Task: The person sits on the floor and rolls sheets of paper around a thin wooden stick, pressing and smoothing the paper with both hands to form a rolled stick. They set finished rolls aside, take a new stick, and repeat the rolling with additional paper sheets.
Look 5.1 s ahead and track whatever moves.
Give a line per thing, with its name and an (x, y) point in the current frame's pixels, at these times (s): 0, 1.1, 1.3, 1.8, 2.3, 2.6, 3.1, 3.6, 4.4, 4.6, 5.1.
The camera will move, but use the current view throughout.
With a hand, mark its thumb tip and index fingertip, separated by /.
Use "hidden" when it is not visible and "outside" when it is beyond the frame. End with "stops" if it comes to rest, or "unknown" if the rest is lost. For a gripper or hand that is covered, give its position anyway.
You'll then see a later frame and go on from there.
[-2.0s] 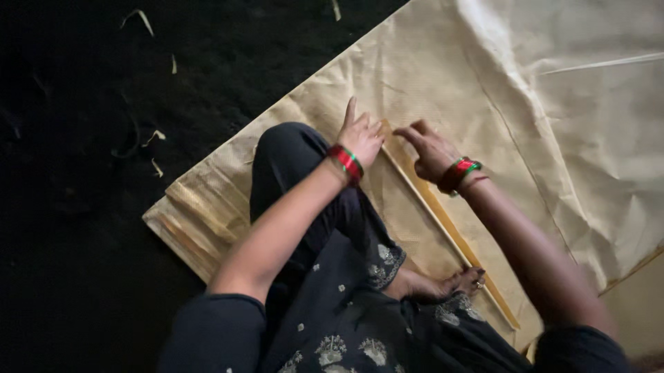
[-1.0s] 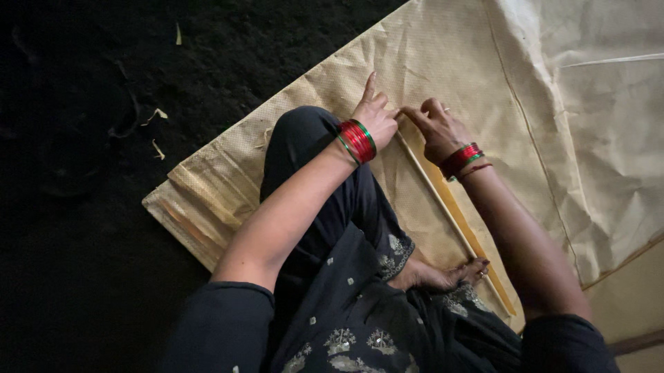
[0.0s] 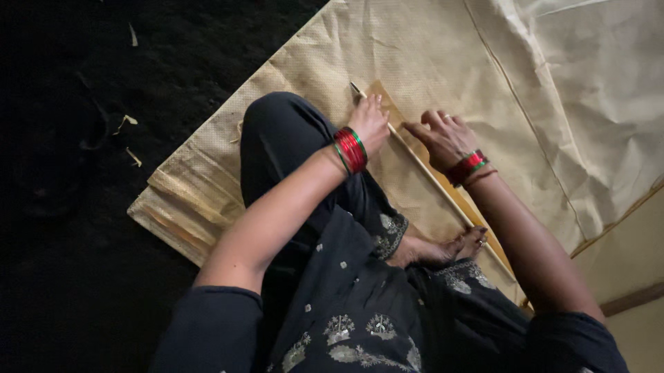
thin stick wrapped in tan paper: (436, 184) (418, 178) (426, 190) (365, 160) (363, 160) (374, 168) (407, 170) (408, 173) (403, 174) (402, 176) (393, 173)
left hand: (384, 129)/(385, 109) (363, 117)/(374, 101) (348, 118)/(358, 108) (298, 116)/(332, 92) (294, 115)/(329, 88) (309, 123)/(317, 112) (359, 137)/(379, 118) (361, 140)/(381, 122) (364, 151)/(379, 140) (369, 164)/(385, 151) (374, 177)/(397, 169)
right hand: (433, 139)/(405, 124) (456, 198)/(441, 176) (513, 256)/(501, 236) (481, 338)/(498, 346) (495, 334)/(506, 338) (519, 359)/(533, 346) (448, 177)/(424, 163) (454, 210)/(444, 195) (459, 221)/(446, 207) (471, 228)/(457, 217) (471, 236)/(456, 226)

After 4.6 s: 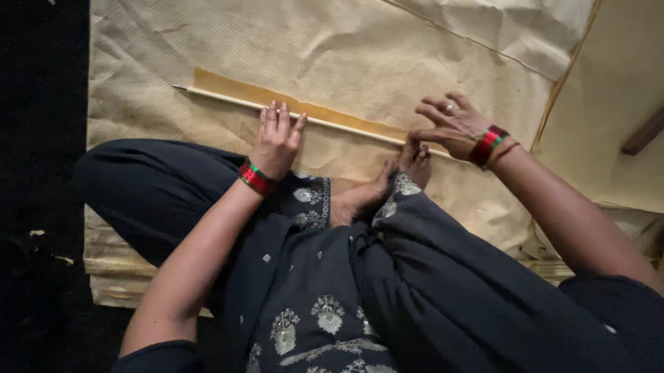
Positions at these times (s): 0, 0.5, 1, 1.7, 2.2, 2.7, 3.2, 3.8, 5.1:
thin stick wrapped in tan paper: (334, 125) (322, 128) (312, 128) (318, 130) (318, 130) (315, 129) (318, 130) (320, 129) (328, 129)
left hand: (295, 133)/(302, 112) (306, 142)/(323, 122) (298, 144)/(317, 123) (290, 142)/(311, 123) (290, 143)/(310, 122) (284, 143)/(305, 123) (287, 142)/(307, 122) (296, 143)/(316, 124) (310, 142)/(327, 122)
right hand: (433, 135)/(413, 133) (440, 144)/(418, 142) (466, 151)/(438, 149) (506, 173)/(480, 164) (521, 181)/(499, 170) (532, 226)/(547, 231) (547, 212)/(553, 196) (460, 186)/(471, 158) (475, 188)/(515, 170)

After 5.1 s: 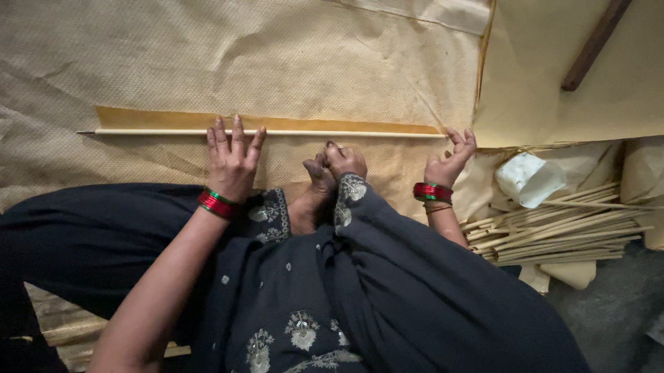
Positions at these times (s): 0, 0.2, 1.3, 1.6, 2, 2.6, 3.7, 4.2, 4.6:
thin stick wrapped in tan paper: (270, 133) (268, 132) (276, 129) (279, 128) (283, 127) (283, 125) (285, 132) (290, 118) (295, 74)
left hand: (254, 151)/(265, 126) (254, 152)/(266, 126) (260, 146)/(270, 120) (262, 146)/(271, 120) (264, 145)/(273, 119) (268, 144)/(275, 118) (259, 152)/(265, 124) (254, 100)/(224, 62) (252, 39)/outside
right hand: (433, 156)/(466, 129) (420, 161)/(433, 131) (387, 133)/(366, 120) (375, 128)/(355, 115) (348, 127)/(329, 114) (324, 134)/(302, 119) (366, 121)/(397, 93) (360, 87)/(395, 60) (341, 24)/outside

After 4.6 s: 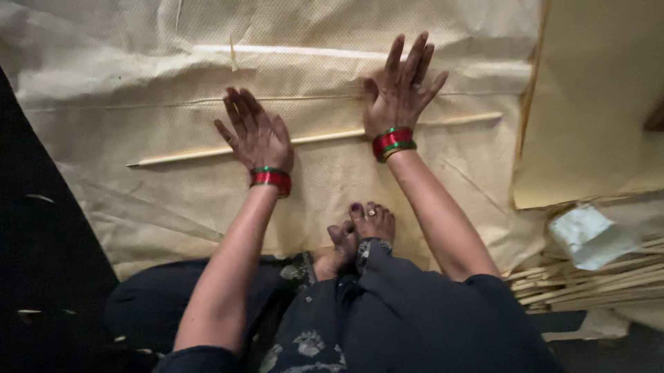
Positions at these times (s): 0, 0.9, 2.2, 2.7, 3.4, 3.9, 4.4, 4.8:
thin stick wrapped in tan paper: (320, 138) (307, 136) (323, 193) (320, 161) (316, 189) (308, 151) (308, 167) (331, 191)
left hand: (278, 110)/(241, 82) (279, 140)/(272, 137) (262, 201)/(239, 183) (237, 130)/(199, 100) (273, 185)/(244, 161) (248, 104)/(214, 70) (267, 174)/(255, 170) (261, 184)/(219, 168)
right hand: (363, 80)/(404, 46) (382, 139)/(408, 103) (411, 187)/(438, 159) (409, 106)/(447, 67) (401, 185)/(426, 155) (383, 97)/(417, 58) (417, 150)/(442, 122) (397, 176)/(436, 150)

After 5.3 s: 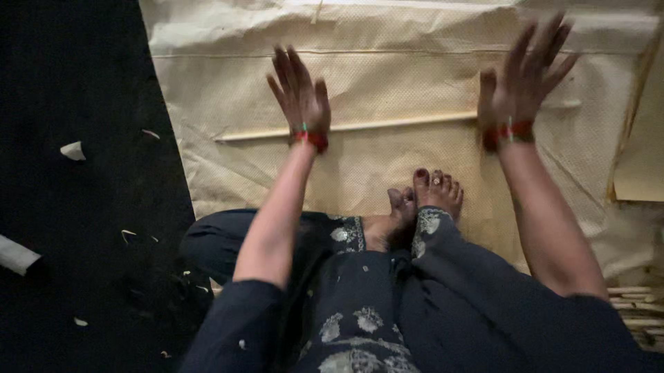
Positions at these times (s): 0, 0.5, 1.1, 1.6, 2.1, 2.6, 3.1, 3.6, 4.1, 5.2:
thin stick wrapped in tan paper: (394, 122) (382, 158) (384, 132) (378, 150) (395, 102) (386, 121) (401, 154) (396, 140) (394, 137) (390, 147)
left hand: (321, 78)/(286, 47) (322, 144)/(294, 123) (320, 95)/(293, 70) (393, 140)/(382, 107) (382, 39)/outside (319, 122)/(309, 113) (320, 129)/(296, 105) (327, 124)/(292, 97) (299, 109)/(275, 83) (269, 141)/(239, 122)
right hand: (484, 77)/(532, 31) (468, 165)/(505, 133) (481, 113)/(526, 74) (471, 154)/(508, 124) (522, 69)/(599, 30) (492, 146)/(543, 114) (484, 137)/(530, 105) (469, 146)/(524, 101) (488, 137)/(533, 101) (508, 135)/(552, 93)

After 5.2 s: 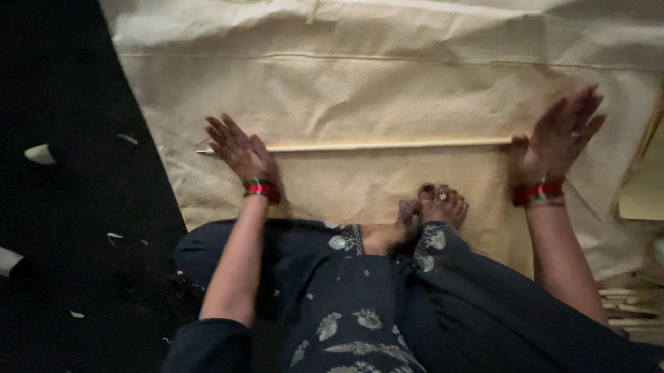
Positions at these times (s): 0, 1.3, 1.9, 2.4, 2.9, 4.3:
thin stick wrapped in tan paper: (389, 145) (362, 126) (362, 143) (380, 111) (381, 140) (461, 136)
left hand: (258, 134)/(223, 115) (357, 94)/(333, 57) (317, 148)/(300, 138) (276, 80)/(238, 56) (307, 148)/(271, 124) (458, 142)/(439, 135)
right hand: (513, 134)/(565, 90) (481, 118)/(525, 78) (459, 183)/(480, 147) (453, 74)/(490, 24) (483, 132)/(538, 93) (580, 130)/(620, 98)

